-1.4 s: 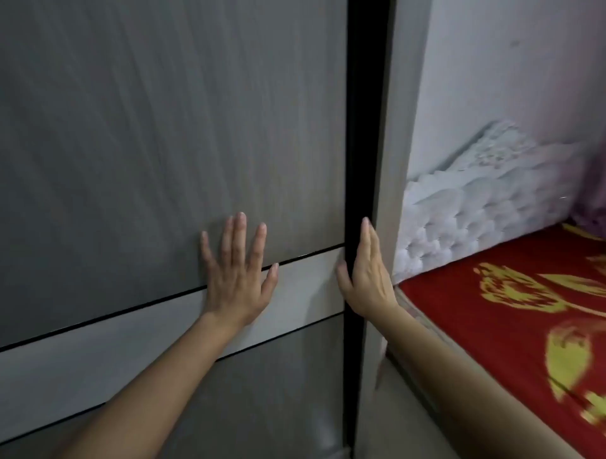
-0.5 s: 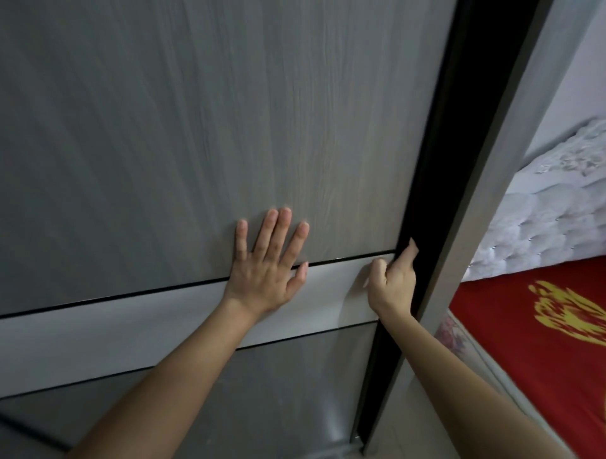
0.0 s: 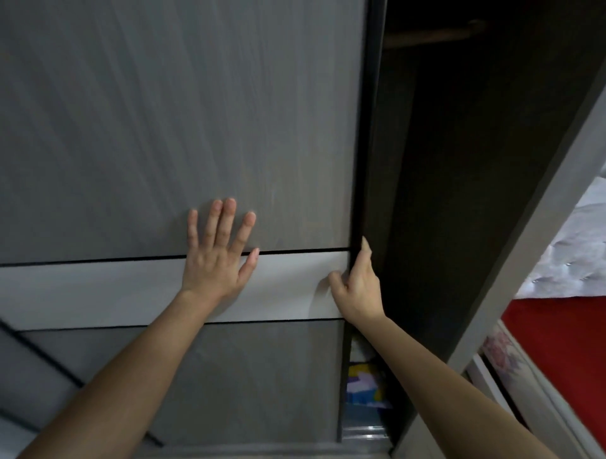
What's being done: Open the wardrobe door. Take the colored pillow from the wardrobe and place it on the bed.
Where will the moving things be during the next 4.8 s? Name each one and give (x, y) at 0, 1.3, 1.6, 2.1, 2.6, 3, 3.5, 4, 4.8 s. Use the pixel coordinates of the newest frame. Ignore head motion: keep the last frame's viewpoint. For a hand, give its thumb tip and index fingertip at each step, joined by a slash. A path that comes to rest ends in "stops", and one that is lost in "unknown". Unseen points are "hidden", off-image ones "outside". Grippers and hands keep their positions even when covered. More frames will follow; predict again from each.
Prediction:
gray sliding wardrobe door: (180, 189) outside (175, 357) stops
colorful feather-print pillow: (364, 384) (364, 384) (364, 384) (364, 384) (364, 384) (364, 384) (314, 339) (318, 329) (334, 355)
left hand: (256, 247)/(247, 209) (143, 272)/(148, 240) (247, 270)/(250, 241) (304, 302)/(303, 285) (306, 379)/(299, 359) (302, 394)/(301, 369) (295, 366)/(298, 357) (298, 330)/(299, 327) (306, 355)/(320, 337)
right hand: (333, 271)/(355, 234) (208, 278)/(202, 255) (309, 281)/(312, 256) (347, 311)/(348, 296) (333, 386)/(336, 364) (332, 392)/(334, 371) (337, 364)/(334, 351) (335, 340)/(331, 323) (353, 364)/(354, 352)

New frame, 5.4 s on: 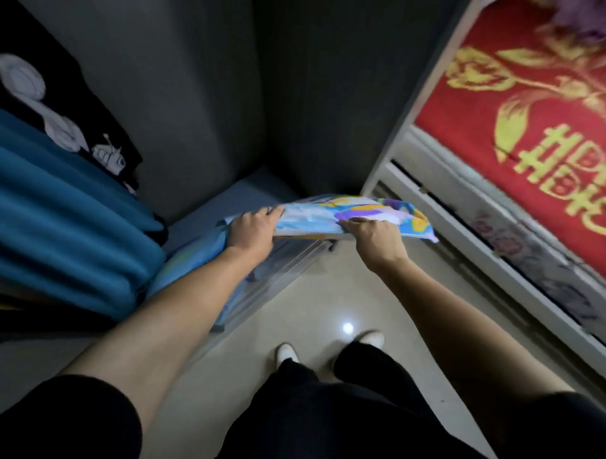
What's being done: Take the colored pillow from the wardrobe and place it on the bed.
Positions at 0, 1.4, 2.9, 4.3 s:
colorful feather-print pillow: (308, 220) outside outside (453, 71)
left hand: (270, 234)/(280, 204) outside outside (434, 50)/(427, 41)
right hand: (355, 235)/(341, 219) outside outside (479, 66)/(479, 91)

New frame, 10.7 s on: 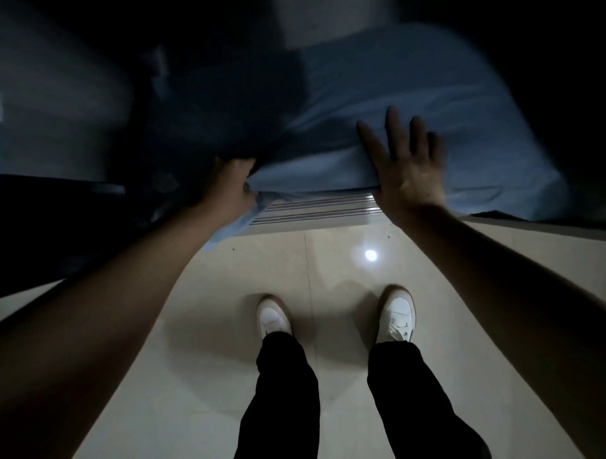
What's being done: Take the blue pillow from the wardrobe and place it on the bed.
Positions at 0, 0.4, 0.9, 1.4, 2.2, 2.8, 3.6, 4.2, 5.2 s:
plain blue pillow: (327, 128) (338, 181) (398, 314) hidden hidden hidden hidden hidden hidden
left hand: (249, 188)/(256, 173) (273, 209)/(282, 158) (311, 289)/(339, 247) unknown
right hand: (382, 178)/(368, 121) (404, 228)/(385, 180) (527, 395)/(515, 322) unknown

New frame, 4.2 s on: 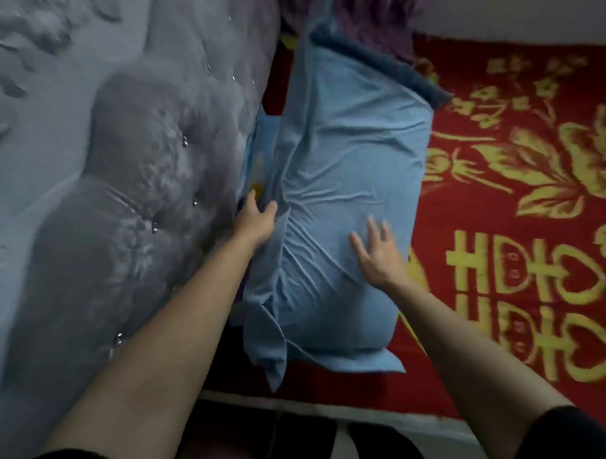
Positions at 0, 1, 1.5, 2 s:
plain blue pillow: (339, 199) (329, 214) (301, 209) (297, 219)
left hand: (278, 201)/(262, 195) (268, 230)/(245, 241) (235, 236)/(215, 241) (301, 232)/(282, 211)
right hand: (351, 238)/(371, 217) (360, 248)/(388, 245) (334, 246)/(364, 242) (357, 248)/(375, 245)

